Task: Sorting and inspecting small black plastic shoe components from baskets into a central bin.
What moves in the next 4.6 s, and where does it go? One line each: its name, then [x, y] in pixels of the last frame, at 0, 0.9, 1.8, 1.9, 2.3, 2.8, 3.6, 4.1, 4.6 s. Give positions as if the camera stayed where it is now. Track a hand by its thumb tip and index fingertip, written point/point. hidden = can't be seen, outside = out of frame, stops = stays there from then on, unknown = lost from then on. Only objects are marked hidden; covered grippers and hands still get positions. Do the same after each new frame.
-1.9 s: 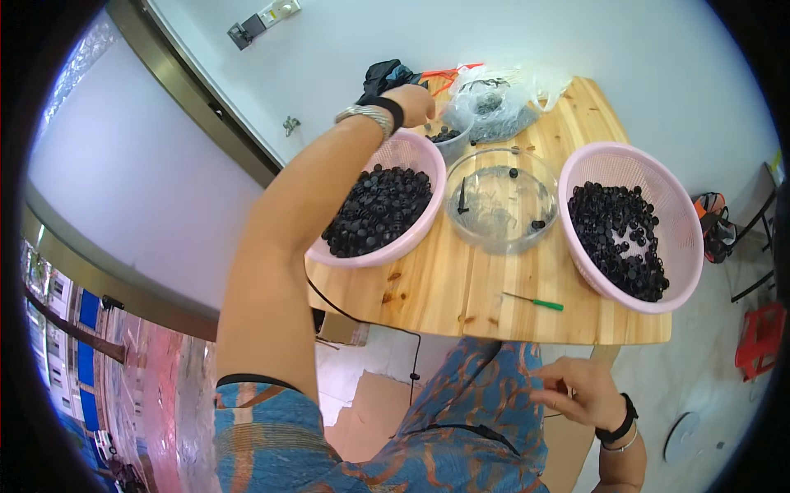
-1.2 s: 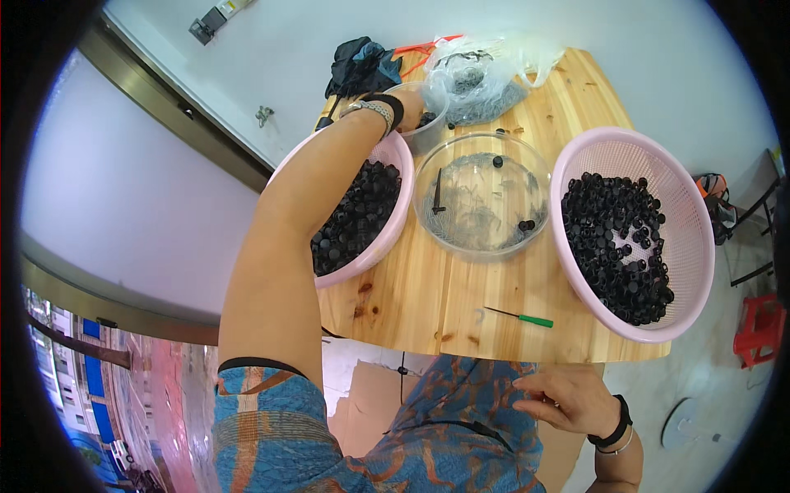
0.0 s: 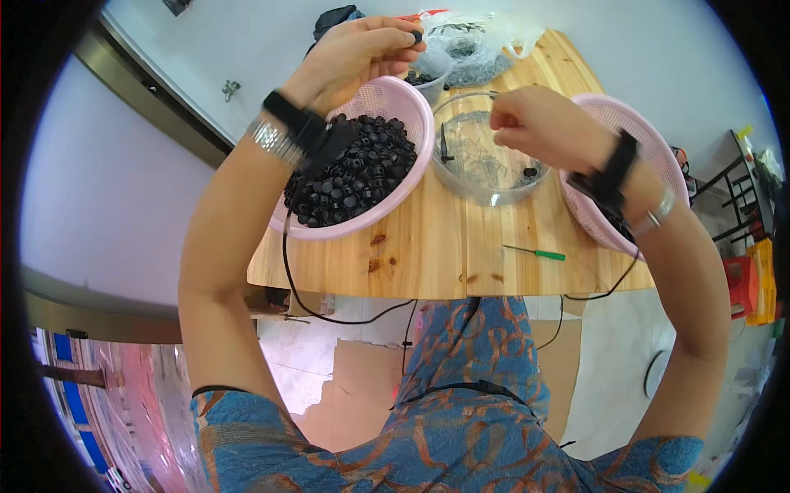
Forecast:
small black plastic cap: [416, 37] [438, 271] [486, 257] [494, 264] [504, 273] [494, 278] [482, 271] [511, 289] [521, 309]
black plastic ring socket: hidden hidden hidden hidden hidden hidden [594, 198] [519, 301] [525, 325]
tiny metal spring: hidden hidden [496, 257] [502, 264] [511, 275] [496, 275] [484, 268] hidden hidden
left hand: [408, 33]/[417, 31] [426, 276]/[439, 263] [477, 267]/[478, 248] [485, 273]/[486, 254] [495, 280]/[496, 264] [486, 283]/[491, 272] [472, 279]/[479, 268] [503, 297]/[509, 277] [506, 312]/[520, 303]
right hand: [506, 131]/[511, 130] [487, 147]/[490, 147] [513, 259]/[501, 250] [517, 266]/[508, 256] [528, 287]/[523, 271] [619, 195]/[621, 188] [606, 203]/[609, 222] [537, 306]/[532, 288] [536, 316]/[537, 292]

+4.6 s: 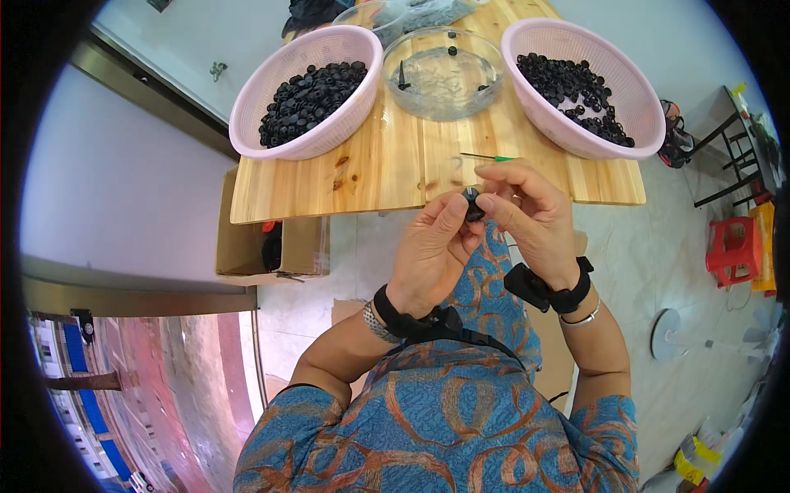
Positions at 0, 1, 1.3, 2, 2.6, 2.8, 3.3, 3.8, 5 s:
small black plastic cap: [470, 197] [463, 204] [480, 203] [481, 210] [481, 210] [481, 216] [478, 216] hidden [459, 197]
black plastic ring socket: [475, 212] [509, 194] [506, 202] [502, 211] [505, 216] [503, 221] [499, 216] [496, 217] [489, 210]
tiny metal spring: hidden [509, 194] [506, 202] [501, 213] [505, 215] [503, 220] [496, 215] [494, 215] [485, 211]
left hand: [453, 199]/[470, 192] [456, 212]/[461, 192] [484, 216]/[487, 192] [491, 223]/[495, 199] [484, 220]/[490, 196] [489, 232]/[498, 207] [485, 231]/[491, 205] [481, 230]/[486, 213] [443, 208]/[454, 177]
right hand: [487, 201]/[482, 175] [524, 197]/[504, 181] [522, 205]/[508, 190] [513, 217]/[505, 196] [522, 217]/[503, 206] [521, 219]/[497, 215] [510, 222]/[495, 211] [502, 229]/[502, 203] [491, 226]/[492, 205]

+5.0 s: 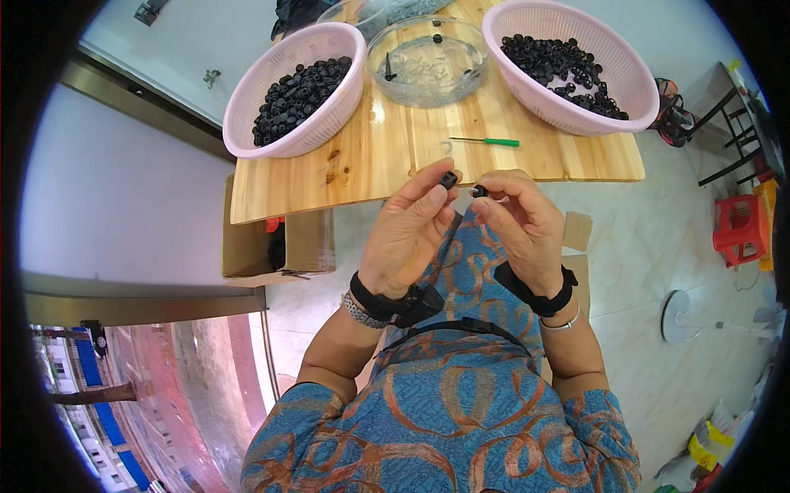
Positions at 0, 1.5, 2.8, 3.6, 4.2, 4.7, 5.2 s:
small black plastic cap: [448, 180] [450, 189] [458, 202] [471, 223] [467, 210] [260, 86] hidden
black plastic ring socket: [479, 191] [463, 194] [469, 205] [480, 224] [474, 210] hidden hidden
left hand: [432, 192]/[443, 161] [436, 197]/[447, 173] [449, 210]/[457, 187] [452, 223]/[460, 212] [445, 207]/[456, 198] [255, 91]/[262, 73] [346, 25]/[348, 22]
right hand: [482, 206]/[482, 185] [472, 206]/[478, 191] [473, 219]/[485, 208] [473, 245]/[481, 210] [475, 234]/[482, 204] [491, 200]/[495, 175] [485, 181]/[489, 167]

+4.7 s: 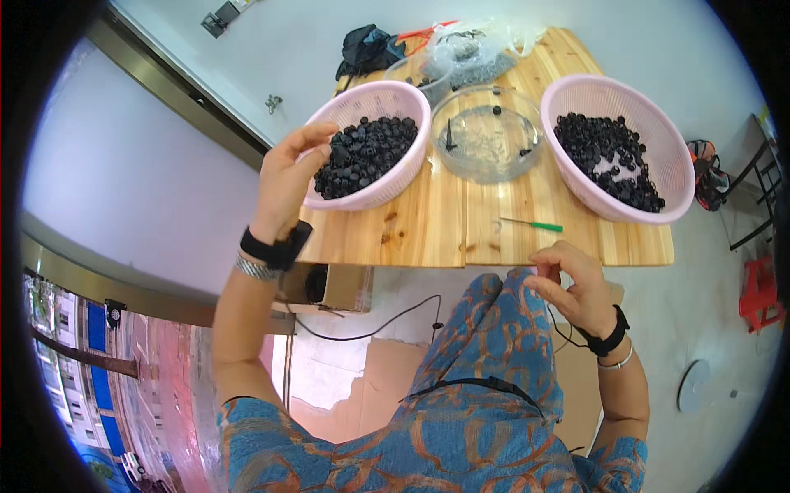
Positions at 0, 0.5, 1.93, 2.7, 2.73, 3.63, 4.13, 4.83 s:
small black plastic cap: hidden hidden [434, 209] [429, 270] [429, 265] [480, 216] [467, 210] [481, 227]
left hand: [327, 147]/[334, 130] [412, 82]/[413, 78] [428, 217]/[439, 199] [426, 280]/[434, 267] [426, 276]/[434, 263] [473, 224]/[475, 207] [459, 220]/[462, 204] [482, 240]/[480, 223]
right hand: [530, 283]/[536, 261] [527, 262]/[532, 250] [491, 137]/[495, 131] [478, 142]/[484, 142] [475, 138]/[481, 139] [488, 124]/[496, 124] [483, 132]/[485, 134] [492, 228]/[490, 223]

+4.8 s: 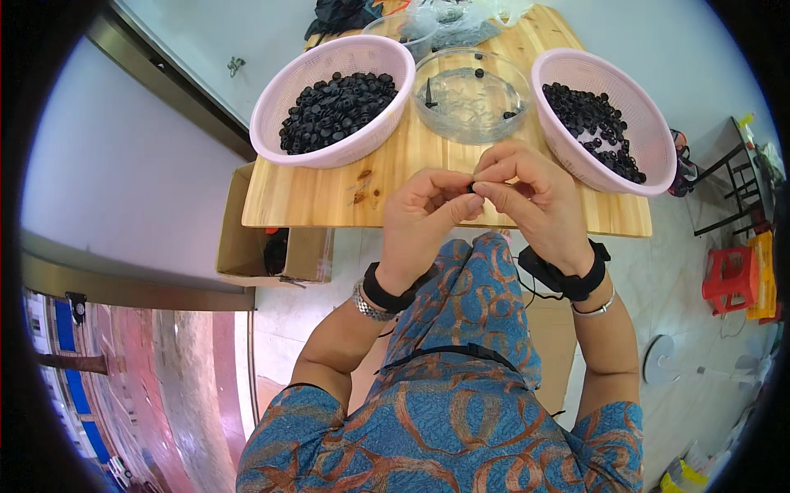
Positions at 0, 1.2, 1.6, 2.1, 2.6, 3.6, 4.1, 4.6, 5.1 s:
small black plastic cap: [472, 186] [450, 199] [451, 203] [502, 204] [486, 214] [490, 271] [490, 267] [471, 231] [469, 236]
black plastic ring socket: hidden hidden hidden [519, 213] [492, 224] [500, 257] [500, 254] [515, 235] [494, 247]
tiny metal spring: hidden [450, 196] [452, 199] [505, 200] [503, 220] [497, 260] [495, 256] [507, 234] [488, 247]
left hand: [472, 199]/[470, 182] [441, 205]/[447, 193] [444, 209]/[450, 195] [494, 211]/[498, 193] [476, 221]/[485, 201] [484, 252]/[499, 246] [479, 251]/[494, 247] [455, 237]/[466, 215] [451, 241]/[466, 224]
right hand: [487, 187]/[484, 181] [593, 155]/[583, 145] [589, 129]/[584, 126] [533, 213]/[529, 193] [496, 240]/[500, 223] [504, 270]/[496, 248] [503, 267]/[496, 245] [514, 249]/[512, 228] [497, 260]/[500, 239]

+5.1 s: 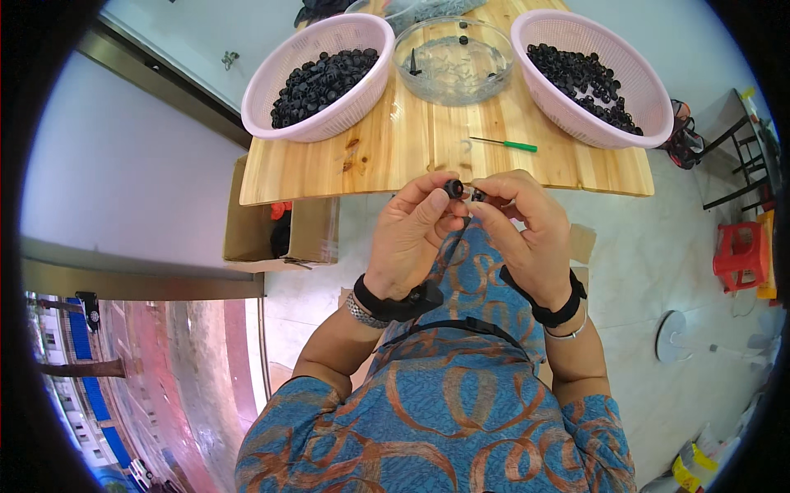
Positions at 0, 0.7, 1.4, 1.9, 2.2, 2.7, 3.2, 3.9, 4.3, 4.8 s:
small black plastic cap: [453, 189] [449, 192] [449, 196] [451, 198] [451, 199] [454, 203] [457, 209] [460, 210] [461, 213] [461, 220]
black plastic ring socket: [478, 195] [464, 197] [463, 201] [465, 204] [464, 203] [468, 206] [470, 215] [473, 214] [472, 218] [471, 222]
left hand: [435, 194]/[450, 177] [426, 194]/[445, 179] [436, 202]/[446, 183] [442, 207]/[449, 188] [443, 209]/[448, 190] [442, 214]/[447, 191] [447, 218]/[450, 195] [450, 218]/[455, 197] [456, 221]/[458, 202] [452, 229]/[460, 210]
right hand: [481, 209]/[483, 187] [470, 212]/[478, 197] [475, 219]/[477, 198] [471, 218]/[479, 202] [470, 217]/[475, 200] [472, 220]/[475, 204] [479, 227]/[484, 218] [480, 225]/[485, 215] [479, 233]/[490, 222] [475, 237]/[483, 219]

